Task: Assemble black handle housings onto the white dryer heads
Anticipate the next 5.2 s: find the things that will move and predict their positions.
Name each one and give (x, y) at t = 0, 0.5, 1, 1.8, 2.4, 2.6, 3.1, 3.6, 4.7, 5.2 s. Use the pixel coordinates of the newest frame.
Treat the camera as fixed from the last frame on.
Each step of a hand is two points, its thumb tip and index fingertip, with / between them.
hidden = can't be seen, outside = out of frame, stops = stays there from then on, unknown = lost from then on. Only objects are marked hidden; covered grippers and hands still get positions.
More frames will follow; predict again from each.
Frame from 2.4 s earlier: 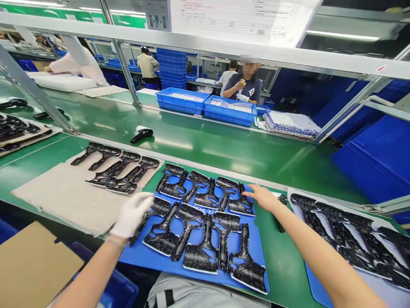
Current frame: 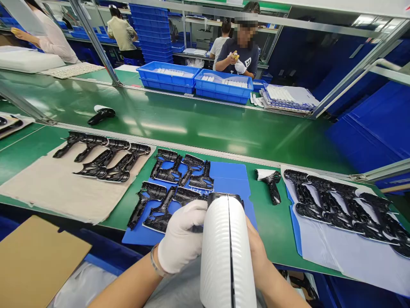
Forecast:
black and white dryer shell half: (215, 250) (215, 258) (215, 262) (217, 237) (200, 228) (223, 239) (220, 224) (221, 226) (230, 247) (238, 258)
black and white dryer shell half: (242, 250) (241, 258) (241, 262) (232, 230) (214, 228) (228, 229) (221, 202) (220, 202) (230, 219) (238, 231)
left hand: (221, 228)/(218, 230) (223, 232)/(216, 237) (224, 234)/(219, 239) (227, 272)/(227, 194) (212, 196)/(221, 195) (210, 213)/(215, 198) (213, 246)/(208, 192) (221, 257)/(206, 199) (217, 242)/(214, 206) (232, 288)/(218, 219)
right hand: (228, 234)/(219, 215) (230, 234)/(220, 217) (230, 238)/(219, 221) (230, 241)/(211, 248) (235, 246)/(205, 272) (240, 222)/(217, 275) (235, 258)/(209, 254) (231, 268)/(216, 256) (222, 255)/(210, 248) (229, 253)/(218, 229)

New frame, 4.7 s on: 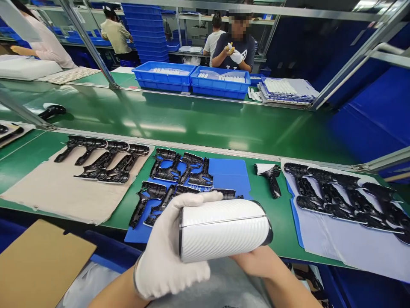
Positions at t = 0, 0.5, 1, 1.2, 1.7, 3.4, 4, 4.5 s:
black and white dryer shell half: (225, 240) (234, 252) (237, 263) (237, 266) (243, 253) (233, 227) (216, 126) (230, 120)
black and white dryer shell half: (224, 212) (233, 225) (237, 234) (236, 236) (242, 228) (236, 213) (215, 120) (230, 120)
left hand: (209, 234)/(207, 199) (224, 278)/(208, 211) (224, 293)/(210, 215) (217, 280)/(205, 214) unknown
right hand: (217, 247)/(206, 242) (226, 246)/(215, 223) (220, 229)/(211, 215) (224, 234)/(214, 210) (225, 233)/(215, 209) (245, 207)/(244, 238) (227, 151)/(229, 147) (231, 131)/(234, 130)

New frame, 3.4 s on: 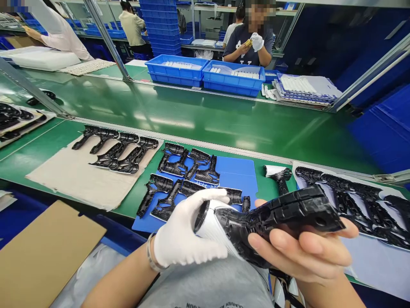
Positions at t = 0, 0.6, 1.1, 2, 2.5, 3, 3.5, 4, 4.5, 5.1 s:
black and white dryer shell half: (250, 233) (232, 123) (242, 118) (225, 116) stops
black and white dryer shell half: (253, 217) (231, 116) (243, 118) (226, 118) stops
black and white dryer shell half: (198, 160) (198, 160) (198, 158) (186, 152) (211, 189) (220, 230) (218, 238) (205, 227) (213, 219) (211, 219)
black and white dryer shell half: (209, 175) (209, 175) (209, 175) (231, 157) (249, 195) (247, 230) (244, 238) (227, 233) (232, 220) (221, 213)
left hand: (227, 263)/(225, 196) (200, 174)/(202, 170) (193, 174)/(192, 168) (194, 159)/(195, 160) (220, 198)/(210, 185) (224, 216)/(224, 200) (223, 216)/(223, 207) (222, 213)/(222, 182) (195, 307)/(192, 271) (216, 213)/(220, 196)
right hand: (257, 210)/(253, 242) (237, 150)/(239, 146) (241, 129)/(245, 129) (235, 165)/(234, 163) (237, 200)/(230, 192) (237, 215)/(228, 197) (235, 219)/(229, 197) (229, 224)/(225, 206) (236, 220)/(228, 205) (231, 225)/(214, 240)

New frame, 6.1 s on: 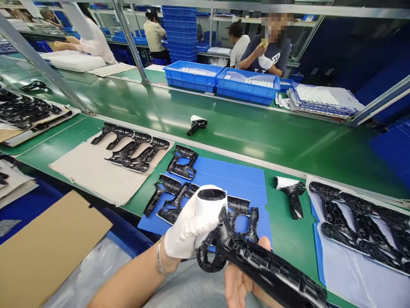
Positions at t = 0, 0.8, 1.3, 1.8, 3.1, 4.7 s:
black and white dryer shell half: (224, 240) (220, 224) (227, 217) (233, 221) (240, 243) (249, 267)
black and white dryer shell half: (231, 230) (225, 213) (228, 196) (234, 197) (243, 219) (250, 239)
right hand: (260, 227)/(223, 300) (246, 254)/(225, 254) (227, 266)/(219, 235) (230, 263)/(226, 236) (235, 242)/(234, 213) unknown

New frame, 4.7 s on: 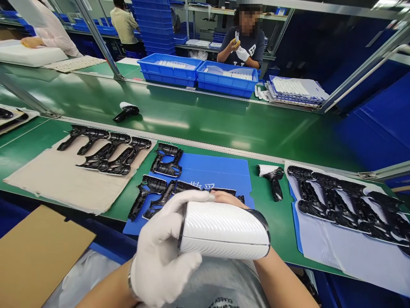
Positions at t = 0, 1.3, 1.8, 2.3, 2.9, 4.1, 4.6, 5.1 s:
black and white dryer shell half: hidden (218, 249) (219, 235) (198, 201) (235, 122) (213, 122) stops
black and white dryer shell half: hidden (223, 229) (222, 217) (205, 191) (236, 122) (214, 124) stops
black and white dryer shell half: (165, 151) (165, 151) (165, 151) (165, 151) (165, 151) (153, 156) (160, 166) (168, 177)
black and white dryer shell half: (169, 168) (169, 168) (169, 168) (169, 168) (169, 168) (213, 164) (237, 223) (232, 181)
left hand: (203, 248)/(207, 242) (173, 237)/(209, 241) (216, 258)/(209, 234) (186, 174)/(199, 191) (156, 162)/(152, 160) (153, 157)/(155, 160) unknown

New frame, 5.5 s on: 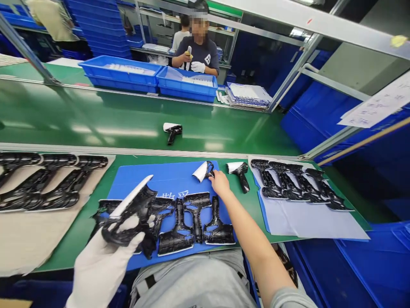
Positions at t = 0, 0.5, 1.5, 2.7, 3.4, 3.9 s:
black and white dryer shell half: (133, 210) (142, 197) hidden (103, 184) (150, 174) (150, 174)
black and white dryer shell half: (205, 173) (228, 173) (211, 174) stops
black and white dryer shell half: (218, 229) (218, 229) (218, 229) (223, 229) (246, 203) (241, 197)
black and white dryer shell half: (197, 206) (197, 206) (197, 206) (197, 206) (197, 206) (204, 195)
left hand: (143, 231)/(130, 218) (152, 208)/(141, 197) unknown
right hand: (208, 176)/(211, 171) (226, 179)/(227, 176) (218, 192)/(210, 189) (224, 213)/(216, 213) (237, 212)/(232, 206) (231, 211)/(234, 207)

